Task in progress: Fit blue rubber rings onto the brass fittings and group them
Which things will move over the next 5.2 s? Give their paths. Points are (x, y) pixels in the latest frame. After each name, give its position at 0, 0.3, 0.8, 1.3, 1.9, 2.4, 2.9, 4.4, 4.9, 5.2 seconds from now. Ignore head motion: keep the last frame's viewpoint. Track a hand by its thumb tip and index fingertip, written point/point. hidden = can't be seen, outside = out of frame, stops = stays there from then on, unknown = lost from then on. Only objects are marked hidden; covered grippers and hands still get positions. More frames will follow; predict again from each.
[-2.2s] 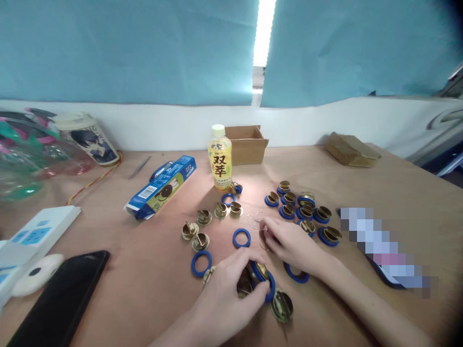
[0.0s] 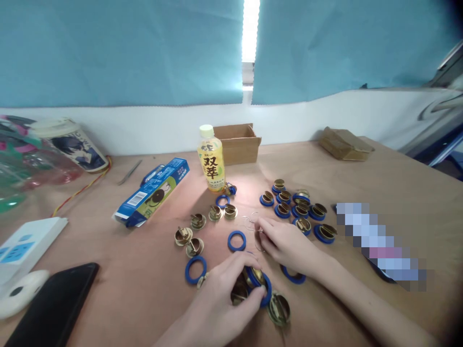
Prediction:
brass fitting with blue ring: (255, 277) (254, 277) (254, 271) (234, 251) (236, 247) (220, 235) (216, 243) (215, 244) (216, 251) (219, 253)
left hand: (255, 290)/(263, 279) (256, 288)/(264, 279) (256, 283)/(261, 268) (240, 258)/(232, 243) (240, 257)/(232, 241) (224, 246)/(224, 232) (213, 245)/(217, 239) (209, 236)/(215, 234) (208, 241)/(216, 239) (209, 243)/(216, 238)
right hand: (262, 233)/(259, 236) (263, 235)/(258, 236) (262, 236)/(257, 238) (266, 227)/(261, 229) (266, 229)/(260, 231) (263, 230)/(262, 231) (260, 248)/(264, 239) (294, 336)/(285, 346) unknown

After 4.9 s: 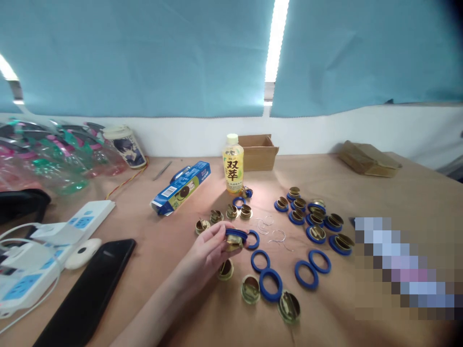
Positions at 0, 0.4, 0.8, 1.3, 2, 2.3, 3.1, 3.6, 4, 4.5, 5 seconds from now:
brass fitting with blue ring: (235, 238) (237, 240) (238, 237) (225, 241) (230, 254) (231, 257) (231, 241) (233, 239) (243, 245) (248, 252) (252, 257)
thin wire ring clip: hidden hidden hidden hidden hidden hidden (265, 227) (263, 228) (263, 236) (258, 246) (257, 252)
left hand: (230, 227)/(235, 229) (230, 230)/(235, 228) (232, 232)/(238, 223) (229, 223)/(239, 229) (237, 231)/(243, 252) (238, 233)/(241, 256) (246, 247)/(241, 231) (246, 249)/(241, 226) (254, 254)/(243, 220) (253, 265)/(251, 244) (244, 262)/(255, 248)

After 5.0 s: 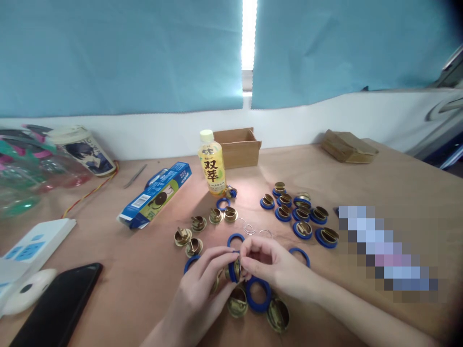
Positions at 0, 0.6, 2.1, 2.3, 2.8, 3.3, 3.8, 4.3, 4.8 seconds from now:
brass fitting with blue ring: (235, 269) (238, 268) (240, 269) (241, 273) (242, 271) (236, 261) (234, 259) (239, 265) (238, 266)
left hand: (229, 274)/(238, 258) (227, 274)/(238, 262) (242, 281)/(240, 259) (242, 282)/(242, 262) (239, 281)/(246, 260) (233, 273)/(237, 252) (230, 267)/(235, 252) (240, 281)/(242, 263) (239, 280)/(241, 264)
right hand: (239, 264)/(244, 262) (236, 278)/(247, 264) (241, 261)/(248, 272) (241, 262)/(248, 273) (242, 261)/(255, 275) (241, 260)/(244, 255) (240, 263)/(244, 254) (245, 260)/(246, 260) (245, 263)/(244, 263)

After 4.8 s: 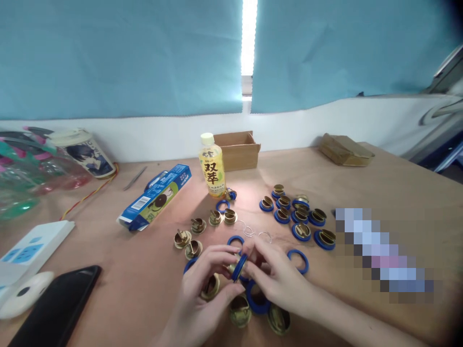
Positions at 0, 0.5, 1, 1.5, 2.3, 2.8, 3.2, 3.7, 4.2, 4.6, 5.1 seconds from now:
brass fitting with blue ring: (238, 267) (231, 265) (231, 270) (235, 274) (266, 223) (267, 218) stops
brass fitting: (229, 217) (229, 217) (229, 217) (229, 217) (229, 217) (229, 217) (229, 217) (235, 210) (235, 245) (240, 255) (240, 259)
blue rubber ring: (236, 245) (236, 245) (236, 245) (236, 245) (236, 245) (236, 245) (236, 245) (253, 248) (256, 247) (258, 244) (259, 238)
left hand: (239, 281)/(241, 265) (235, 277)/(231, 258) (232, 277)/(232, 260) (238, 281)/(241, 267) (230, 270)/(239, 273) (228, 264)/(235, 267) (223, 234)/(230, 225) (231, 209)/(233, 212) (234, 233)/(228, 238) (239, 240)/(238, 251) (242, 244)/(244, 256)
right hand: (246, 264)/(244, 265) (243, 263)/(239, 264) (242, 285)/(237, 274) (242, 279)/(241, 283) (270, 216)/(273, 225) (257, 240)/(245, 237) (249, 253)/(245, 257) (247, 256)/(249, 253) (253, 249)/(251, 246) (259, 240)/(254, 240) (264, 233)/(259, 234)

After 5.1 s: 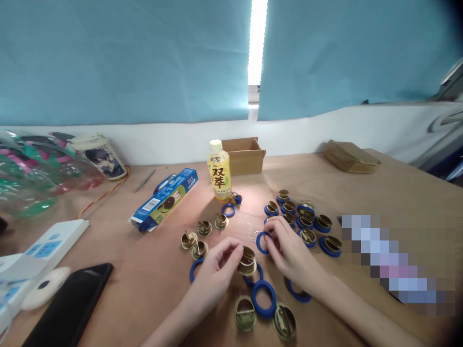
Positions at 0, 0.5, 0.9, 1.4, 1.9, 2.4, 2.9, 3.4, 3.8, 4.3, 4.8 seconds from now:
brass fitting: (246, 261) (245, 258) (244, 257) (248, 259) (249, 261) (248, 253) (248, 249) (249, 249) stops
blue rubber ring: (264, 242) (261, 244) (257, 240) (254, 236) (253, 239) (251, 245) (249, 245) (250, 246) stops
left hand: (248, 247)/(250, 259) (247, 243)/(247, 254) (246, 243)/(248, 252) (251, 250)/(246, 250) (251, 253)/(243, 248) (251, 251)/(242, 247) stops
right hand: (269, 237)/(264, 238) (261, 241)/(255, 238) (259, 245)/(251, 246) (260, 248)/(249, 247) (260, 254)/(251, 252) (258, 258)/(251, 254) (257, 259)/(249, 253) (258, 261)/(250, 255) stops

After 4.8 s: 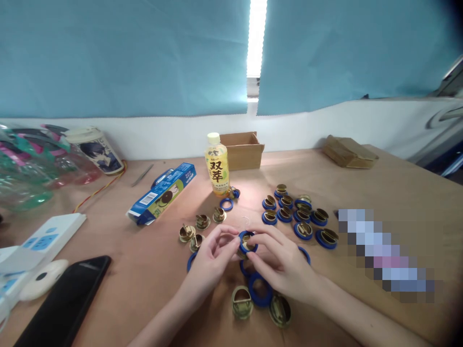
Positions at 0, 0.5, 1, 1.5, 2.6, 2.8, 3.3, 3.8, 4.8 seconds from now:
left hand: (244, 238)/(240, 237) (244, 237)/(240, 238) (244, 238)/(240, 238) (245, 241)/(240, 238) (246, 243)/(239, 239) (245, 243)/(239, 239) (245, 242)/(238, 238) (242, 242)/(236, 238) (249, 246)/(238, 237)
right hand: (254, 255)/(247, 249) (252, 258)/(246, 254) (252, 259)/(246, 255) (251, 258)/(245, 253) (253, 261)/(246, 257) (252, 261)/(242, 247) (250, 259)/(240, 235) (250, 259)/(241, 239) (259, 252)/(244, 241)

